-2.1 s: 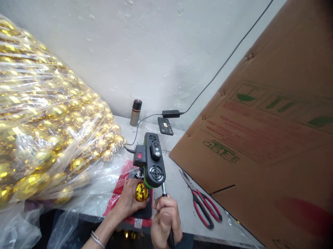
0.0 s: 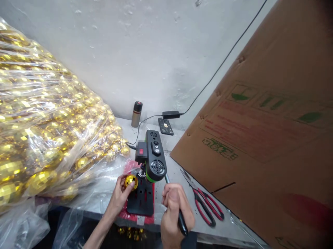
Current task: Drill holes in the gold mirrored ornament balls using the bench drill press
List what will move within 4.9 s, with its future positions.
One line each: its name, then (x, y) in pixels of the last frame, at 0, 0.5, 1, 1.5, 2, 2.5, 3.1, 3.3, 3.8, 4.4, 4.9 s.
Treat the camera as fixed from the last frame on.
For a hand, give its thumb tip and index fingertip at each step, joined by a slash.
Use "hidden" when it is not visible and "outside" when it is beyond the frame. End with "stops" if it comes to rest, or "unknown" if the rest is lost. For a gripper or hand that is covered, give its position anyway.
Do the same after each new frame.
drill press lever handle: (176, 207) (174, 209) (173, 210) (170, 213) (170, 213) (170, 213) (160, 208) (172, 210) (172, 202) (172, 207) (173, 209)
gold mirrored ornament ball: (131, 183) (141, 192) (143, 190) (143, 191) (143, 191) (143, 191) (144, 190) (143, 189) hidden hidden hidden
gold mirrored ornament ball: hidden hidden hidden hidden hidden hidden hidden hidden hidden (125, 166) (133, 186)
left hand: (134, 181)/(130, 175) (141, 199)/(140, 183) (145, 197)/(144, 186) (145, 197)/(144, 185) (145, 198)/(144, 185) (145, 197)/(144, 183) (144, 196)/(144, 182) (145, 196)/(144, 182) (123, 165)/(127, 157) (132, 168)/(129, 162) (136, 188)/(132, 178)
right hand: (172, 189)/(162, 205) (170, 193)/(160, 205) (168, 198)/(159, 210) (168, 205)/(157, 212) (167, 206)/(157, 212) (166, 205)/(157, 212) (161, 207)/(152, 211) (168, 196)/(159, 207) stops

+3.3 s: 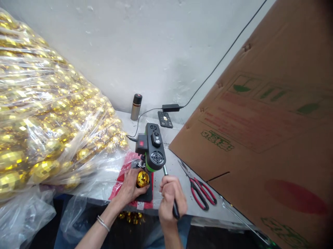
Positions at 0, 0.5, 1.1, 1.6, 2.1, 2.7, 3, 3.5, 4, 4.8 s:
gold mirrored ornament ball: hidden hidden (125, 158) (134, 176) (142, 180) stops
left hand: (145, 185)/(144, 172) (124, 156)/(127, 149) (132, 160)/(129, 154) (136, 178)/(133, 169) (144, 185)/(142, 172) (144, 186)/(142, 175) stops
right hand: (167, 183)/(159, 193) (169, 180)/(158, 192) (168, 180)/(159, 193) (168, 182)/(159, 191) (168, 182)/(160, 191) (166, 191)/(156, 197) (167, 191)/(157, 198) (166, 192)/(155, 198) (166, 193)/(156, 198) (169, 183)/(159, 191)

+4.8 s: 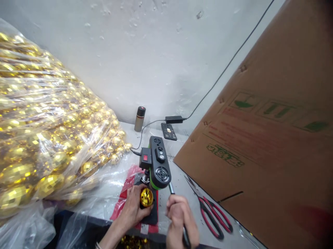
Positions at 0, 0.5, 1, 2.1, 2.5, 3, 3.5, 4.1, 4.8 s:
drill press lever handle: (180, 217) (178, 217) (177, 217) (180, 217) (175, 220) (174, 221) (174, 221) (174, 220) (166, 217)
gold mirrored ornament ball: hidden hidden (121, 166) (145, 197) stops
left hand: (147, 207)/(147, 190) (117, 166)/(121, 161) (125, 169)/(123, 162) (147, 202)/(145, 189) (146, 204)/(146, 191) (146, 204)/(145, 192) (146, 204)/(146, 191) (146, 203)/(147, 189) (148, 203)/(148, 188)

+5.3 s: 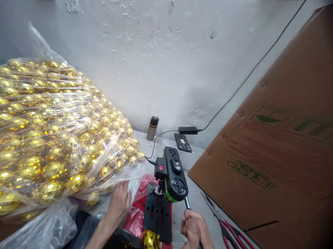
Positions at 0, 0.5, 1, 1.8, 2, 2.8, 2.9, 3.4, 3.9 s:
drill press lever handle: (188, 234) (194, 230) (197, 235) (197, 237) (197, 239) (193, 242) (193, 242) (192, 241) (191, 239)
gold mirrored ornament ball: hidden (127, 169) (145, 201) (158, 209) stops
left hand: (131, 193)/(133, 182) (131, 170)/(128, 173) (148, 198)/(146, 194) (160, 214)/(158, 202) (161, 216)/(158, 204) stops

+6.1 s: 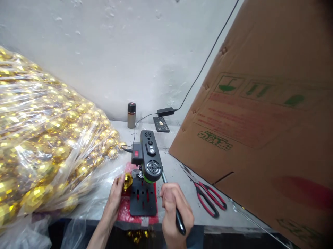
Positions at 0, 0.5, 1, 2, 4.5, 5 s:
gold mirrored ornament ball: (127, 181) (140, 191) (143, 192) (145, 193) hidden hidden
gold mirrored ornament ball: hidden hidden hidden hidden (117, 161) (121, 170)
left hand: (126, 176)/(127, 176) (141, 195)/(137, 182) (147, 198)/(144, 183) (147, 197)/(144, 184) (123, 162)/(122, 158) (126, 190)/(127, 179)
right hand: (168, 190)/(161, 202) (167, 194)/(160, 206) (167, 197)/(160, 210) (168, 206)/(157, 213) unknown

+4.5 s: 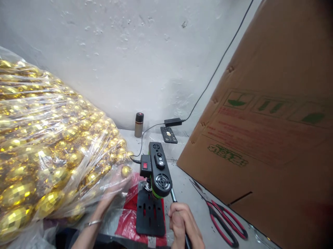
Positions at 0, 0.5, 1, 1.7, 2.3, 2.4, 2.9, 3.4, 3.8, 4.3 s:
gold mirrored ornament ball: hidden (132, 202) (135, 200) (147, 207) (151, 208) stops
gold mirrored ornament ball: (126, 172) (130, 181) stops
left hand: (130, 172)/(128, 167) (131, 202)/(132, 190) (137, 200)/(135, 191) (150, 212)/(148, 196) (155, 212)/(150, 199) (155, 212)/(151, 199) (154, 214)/(151, 202) (154, 213)/(150, 202) (155, 213)/(151, 202) (155, 218)/(151, 202)

